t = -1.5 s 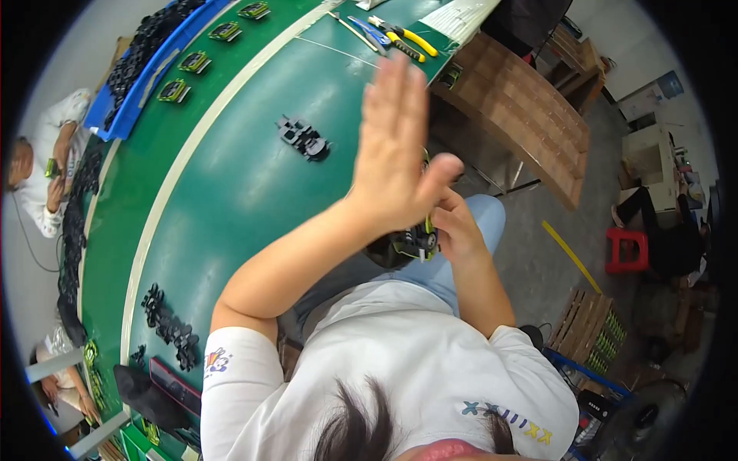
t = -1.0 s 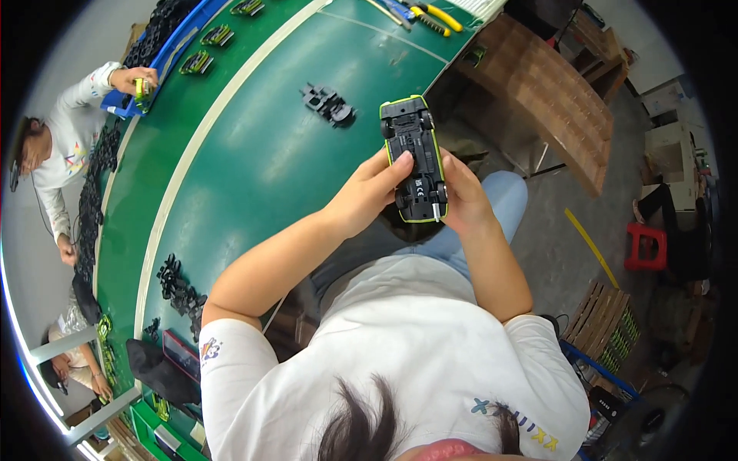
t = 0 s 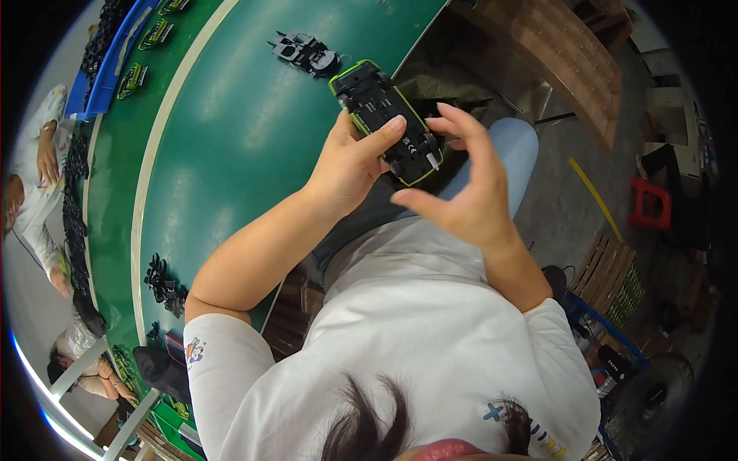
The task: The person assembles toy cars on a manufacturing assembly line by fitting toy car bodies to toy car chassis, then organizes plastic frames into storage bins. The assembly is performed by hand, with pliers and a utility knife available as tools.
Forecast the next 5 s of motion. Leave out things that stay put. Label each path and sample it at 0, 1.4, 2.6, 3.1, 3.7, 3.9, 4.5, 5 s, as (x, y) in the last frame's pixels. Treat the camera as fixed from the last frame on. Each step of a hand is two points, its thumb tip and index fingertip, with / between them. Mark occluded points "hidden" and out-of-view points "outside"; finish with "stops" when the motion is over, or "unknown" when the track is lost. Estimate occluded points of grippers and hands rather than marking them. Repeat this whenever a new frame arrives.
lime green toy car: (386, 123) (373, 122) (372, 131) (374, 130) (371, 126) (370, 127) (371, 120) (381, 125)
left hand: (394, 115)/(397, 111) (397, 126)/(380, 91) (393, 138)/(390, 97) (393, 136)/(391, 98) (380, 122)/(386, 94) (380, 127)/(387, 94) (392, 120)/(383, 93) (400, 129)/(404, 109)
right hand: (409, 172)/(446, 111) (401, 159)/(441, 118) (419, 143)/(430, 129) (433, 161)/(450, 133) (485, 197)/(490, 138) (440, 192)/(445, 139) (400, 160)/(437, 111) (432, 152)/(454, 103)

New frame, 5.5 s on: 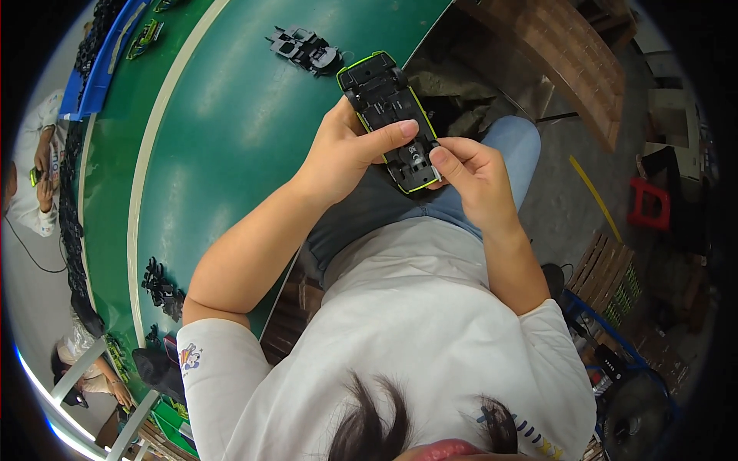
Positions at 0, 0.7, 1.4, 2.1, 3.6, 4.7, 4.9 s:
lime green toy car: (390, 122) (405, 117) (396, 111) (402, 124) (397, 121) (357, 121) (346, 110)
left hand: (408, 124)/(408, 110) (411, 105)/(404, 110) (405, 97)/(402, 110) (397, 115)/(410, 94) (386, 107)/(413, 100) (387, 127)/(372, 89) (354, 97)/(360, 86)
right hand: (432, 154)/(419, 148) (411, 195)/(434, 137) (399, 145)/(420, 113) (496, 194)/(485, 105) (445, 208)/(479, 129) (401, 159)/(438, 95) (379, 177)/(395, 114)

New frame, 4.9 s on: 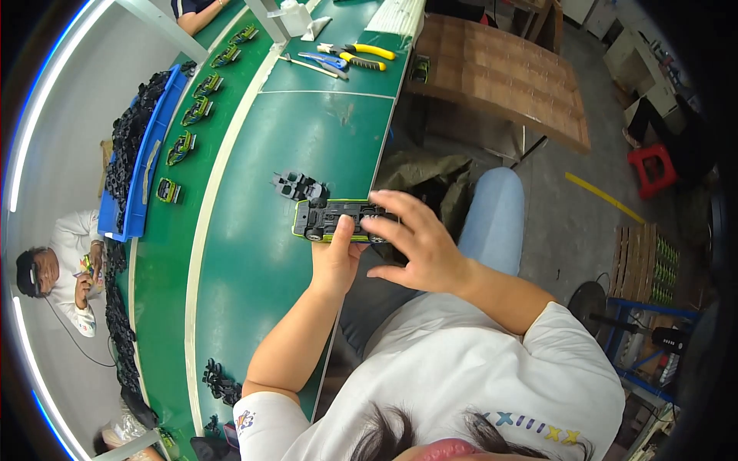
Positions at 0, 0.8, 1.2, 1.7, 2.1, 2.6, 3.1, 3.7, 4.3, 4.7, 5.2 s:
lime green toy car: (346, 220) (365, 29) (279, 126) (261, 135) (266, 136) (305, 99) (340, 21) (341, 23) (341, 23) (341, 23) hidden
lime green toy car: hidden outside outside outside outside outside outside outside (463, 184) (484, 161) (433, 214)
left hand: (342, 215)/(347, 202) (461, 188)/(458, 182) (273, 110)/(324, 94) (234, 119)/(313, 86) (238, 121)/(315, 89) (347, 117)/(329, 106) (430, 190)/(421, 189) (422, 208)/(420, 200) (437, 185)/(386, 120) (470, 304)/(471, 244) (436, 206)/(443, 200)
right hand: (377, 269)/(369, 222) (387, 46)/(388, 25) (352, 159)/(340, 119) (448, 164)/(356, 86) (416, 124)/(364, 72) (355, 115)/(361, 64) (357, 32)/(364, 10) (393, 1)/outside (488, 172)/(459, 161) (519, 151)/(465, 148) (488, 200)/(473, 179)

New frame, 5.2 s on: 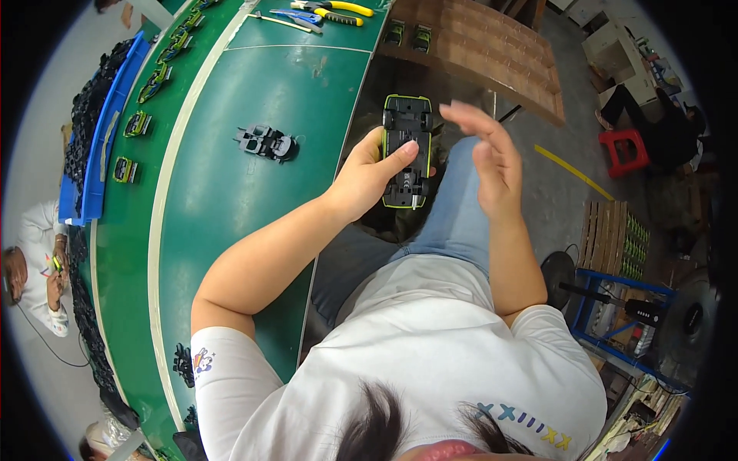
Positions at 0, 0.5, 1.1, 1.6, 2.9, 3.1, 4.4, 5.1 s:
lime green toy car: (406, 151) (437, 161) (457, 157) (463, 160) (440, 157) (441, 158) (441, 158) (457, 164)
left hand: (410, 142)/(416, 139) (431, 177)/(426, 152) (424, 176)/(423, 157) (428, 184)/(422, 160) (418, 164)/(420, 150) (417, 163)/(418, 151) (417, 165)/(420, 148) (409, 194)/(430, 154)
right hand: (465, 134)/(449, 116) (447, 166)/(441, 136) (439, 178)/(444, 148) (453, 171)/(457, 126) (527, 180)/(471, 150) (525, 182)/(472, 132) (533, 211)/(469, 167) (478, 158)/(438, 173)

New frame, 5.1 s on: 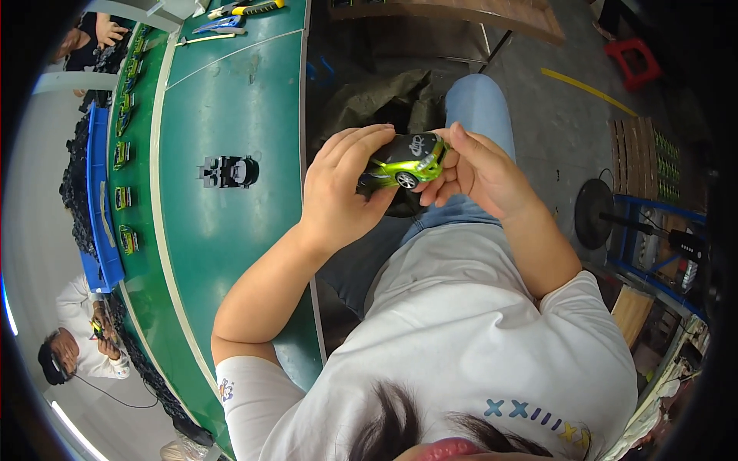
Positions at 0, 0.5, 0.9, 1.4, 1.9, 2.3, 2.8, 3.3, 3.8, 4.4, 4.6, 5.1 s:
lime green toy car: (400, 161) (408, 172) (410, 171) (407, 173) (411, 178) (411, 179) (395, 158) (382, 154) (381, 143) (374, 166) (369, 167) (394, 158)
left hand: (384, 183)/(392, 133) (387, 185)/(401, 142) (411, 184)/(400, 157) (407, 180)/(400, 162) (408, 189)/(406, 166) (408, 185)/(407, 163) (396, 180)/(381, 141) (377, 163)/(370, 133) (380, 154)/(368, 126) (387, 159)/(398, 136) (385, 170)/(403, 142) (405, 186)/(404, 138)
right hand: (454, 119)/(414, 147) (436, 146)/(407, 150) (423, 171)/(417, 121) (418, 177)/(413, 125) (420, 177)/(415, 118) (412, 160)/(407, 126) (391, 178)/(423, 101) (377, 180)/(413, 103) (379, 166)/(424, 104) (445, 172)/(450, 88) (500, 172)/(440, 110) (460, 121)/(431, 130)

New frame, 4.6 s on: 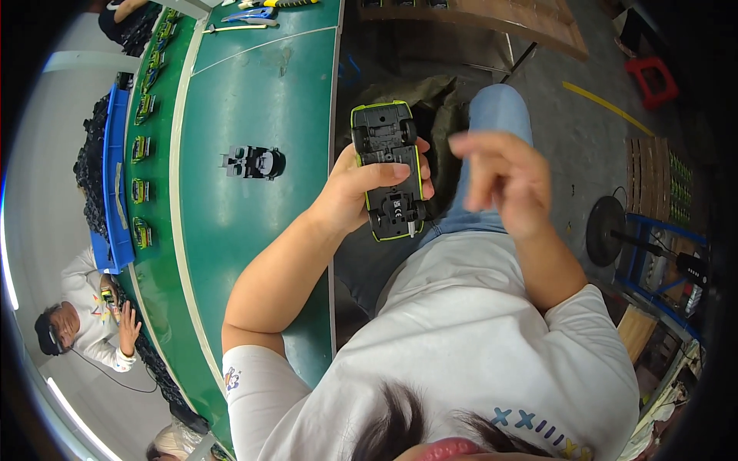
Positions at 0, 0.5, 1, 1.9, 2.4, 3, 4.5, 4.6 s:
lime green toy car: (387, 169) (411, 162) (420, 171) (431, 187) (462, 34) (467, 1) hidden hidden
left hand: (404, 174)/(421, 148) (420, 190)/(422, 142) (427, 195)/(432, 157) (416, 192)/(423, 142) (425, 188)/(429, 139) (425, 192)/(426, 164) (428, 191)/(433, 180) (429, 191)/(434, 180)
right hand: (516, 188)/(462, 120) (479, 132)/(449, 137) (461, 165)/(444, 171) (459, 152)/(435, 168) (488, 41)/(480, 42) outside/(473, 1) outside outside

